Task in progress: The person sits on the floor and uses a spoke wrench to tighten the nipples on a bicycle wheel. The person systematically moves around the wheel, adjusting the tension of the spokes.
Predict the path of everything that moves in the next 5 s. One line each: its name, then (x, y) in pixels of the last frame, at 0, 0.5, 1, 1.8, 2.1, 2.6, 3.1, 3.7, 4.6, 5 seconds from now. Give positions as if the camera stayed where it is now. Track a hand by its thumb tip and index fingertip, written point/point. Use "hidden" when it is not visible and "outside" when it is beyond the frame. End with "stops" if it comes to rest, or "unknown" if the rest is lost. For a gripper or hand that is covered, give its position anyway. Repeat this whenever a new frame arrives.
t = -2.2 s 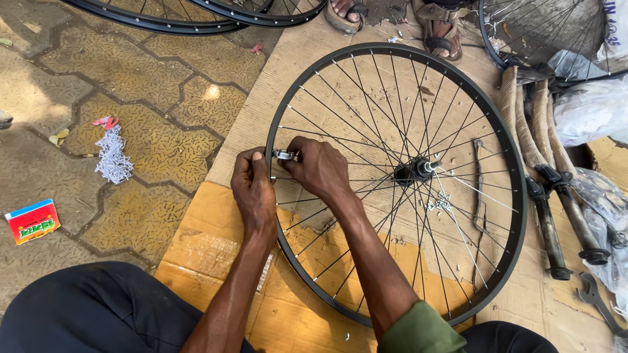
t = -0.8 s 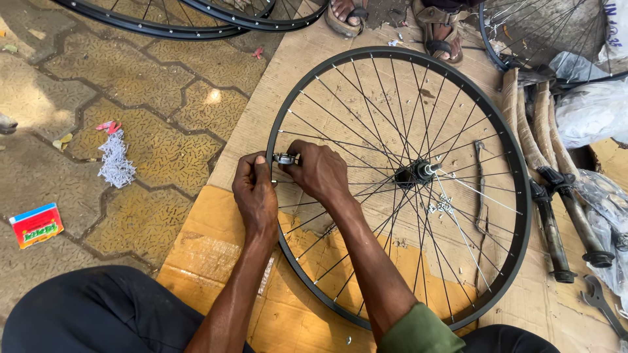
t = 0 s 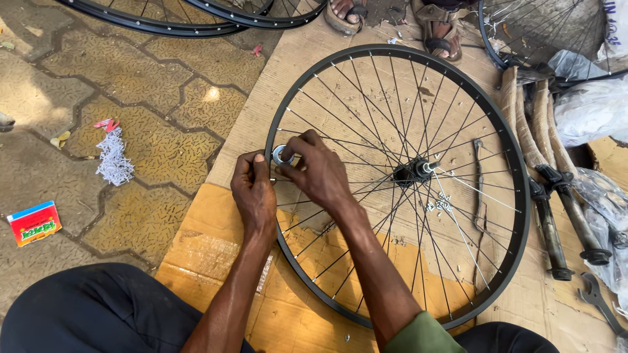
round metal spoke wrench: (283, 155) (283, 156) (283, 154) (281, 178) (279, 176) (281, 176) (282, 175) (281, 179) (278, 178) (285, 157)
left hand: (259, 156)/(268, 162) (257, 156)/(267, 162) (259, 155)/(268, 161) (252, 158)/(259, 185) (251, 156)/(258, 183) (252, 155)/(258, 183) (254, 156)/(260, 181) (256, 157)/(259, 185) (256, 157)/(260, 183) (256, 154)/(267, 160)
right hand: (281, 171)/(290, 162) (289, 146)/(293, 157) (274, 175)/(288, 155) (285, 189)/(288, 170) (270, 187)/(277, 176) (280, 181)/(290, 165) (284, 183)/(297, 159) (293, 177)/(300, 178) (274, 178)/(280, 179) (282, 171)/(287, 159)

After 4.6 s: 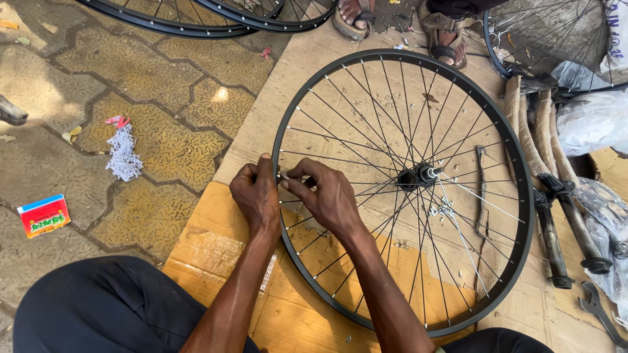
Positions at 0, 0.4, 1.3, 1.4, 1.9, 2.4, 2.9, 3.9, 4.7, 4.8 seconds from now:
round metal spoke wrench: (286, 178) (292, 158) (288, 170) stops
left hand: (264, 157)/(267, 184) (264, 155)/(275, 161) (267, 156)/(271, 170) stops
right hand: (282, 179)/(287, 180) (289, 172)/(294, 161) (285, 186)/(286, 164) (287, 177)/(294, 162) (292, 188)/(296, 170) (291, 189)/(295, 168) (287, 178)/(291, 157) (287, 187)/(292, 176) (289, 190)/(294, 177) (288, 179)/(286, 168)

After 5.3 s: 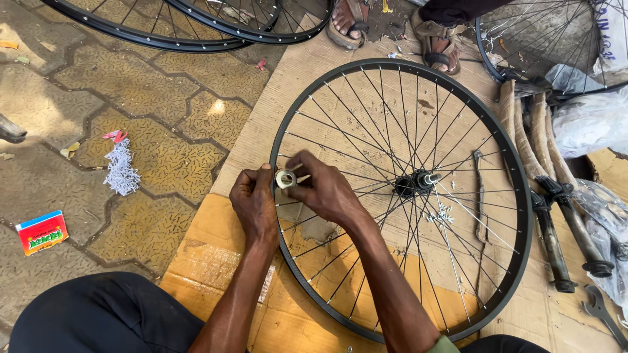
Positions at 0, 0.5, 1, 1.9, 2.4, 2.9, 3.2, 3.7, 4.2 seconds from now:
left hand: (266, 165)/(269, 182) (266, 166)/(269, 182) (266, 166)/(270, 183) (268, 160)/(274, 154) (266, 164)/(269, 172) stops
right hand: (284, 189)/(286, 170) (283, 185)/(289, 167) (291, 180)/(295, 178) (291, 180)/(297, 180) (283, 186)/(292, 164) (281, 177)/(285, 156) (284, 185)/(291, 161) (280, 174)/(286, 163) (287, 186)/(300, 170)

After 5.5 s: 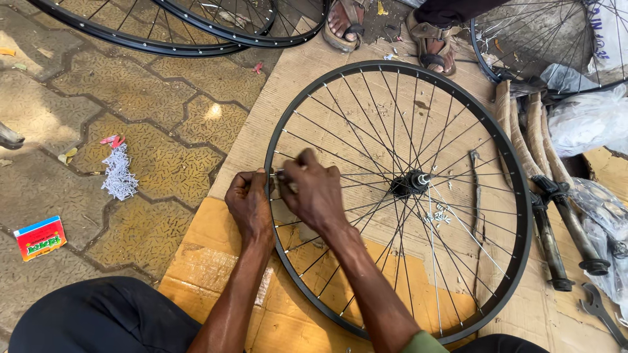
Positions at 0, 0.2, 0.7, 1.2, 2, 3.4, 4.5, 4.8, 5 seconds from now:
round metal spoke wrench: (282, 176) (286, 175) (279, 178) (291, 196) (284, 172) (282, 170) (285, 175) (282, 171) (281, 171)
right hand: (281, 182)/(284, 179) (282, 173)/(287, 172) (287, 186)/(287, 180) (294, 206)/(291, 188) (287, 182)/(296, 177) (277, 185)/(283, 170) (284, 186)/(290, 179) (283, 182)/(288, 166) (274, 189)/(285, 168)

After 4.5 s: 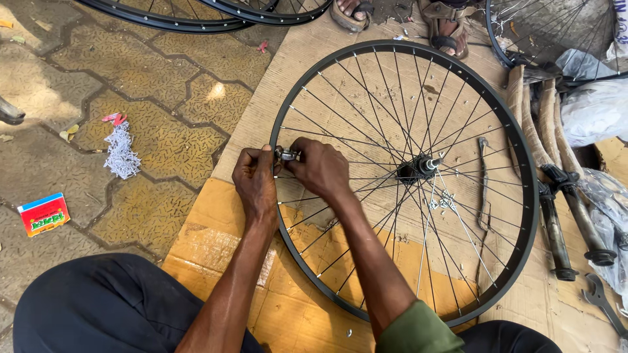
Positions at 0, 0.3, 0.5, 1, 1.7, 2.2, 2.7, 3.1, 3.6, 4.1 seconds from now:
round metal spoke wrench: (290, 156) (288, 152) (287, 152) (286, 150) (285, 177) stops
left hand: (267, 147)/(272, 160) (265, 146)/(270, 158) (260, 144)/(267, 160) (264, 146)/(270, 156) (254, 145)/(272, 155) (251, 144)/(272, 156) stops
right hand: (289, 167)/(296, 160) (288, 162)/(294, 147) (280, 169)/(291, 149) (278, 166)/(290, 149) (290, 185)/(285, 171) (283, 184)/(291, 177) (288, 186)/(293, 177) (282, 193)/(289, 169) (291, 187)/(296, 179) (295, 178)/(294, 168)

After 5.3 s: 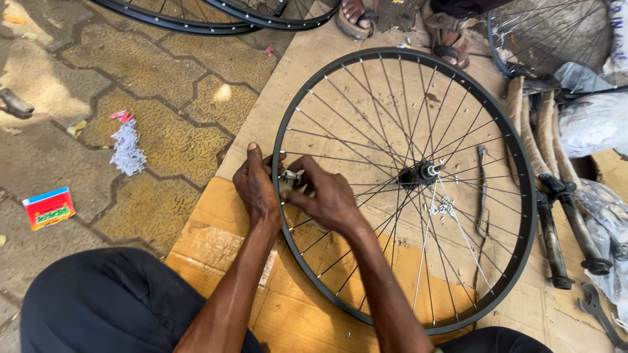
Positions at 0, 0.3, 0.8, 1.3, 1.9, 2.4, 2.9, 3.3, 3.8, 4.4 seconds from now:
round metal spoke wrench: (289, 179) (289, 180) (288, 180) (289, 180) (286, 181) (286, 176) (295, 157) (293, 163) (290, 163) (291, 158)
left hand: (249, 146)/(267, 170) (245, 145)/(264, 172) (244, 144)/(264, 171) (244, 145)/(264, 171) (242, 144)/(263, 173) (244, 142)/(265, 170) (269, 148)/(274, 158) (272, 150)/(279, 159) (270, 150)/(277, 160) (245, 145)/(276, 155)
right hand: (287, 193)/(294, 181) (301, 187)/(304, 172) (302, 172)/(306, 178) (303, 175)/(306, 174) (304, 180)/(302, 173) (293, 180)/(296, 183) (295, 165)/(296, 146) (292, 173)/(297, 166) (292, 176)/(299, 171) (285, 168)/(288, 146)

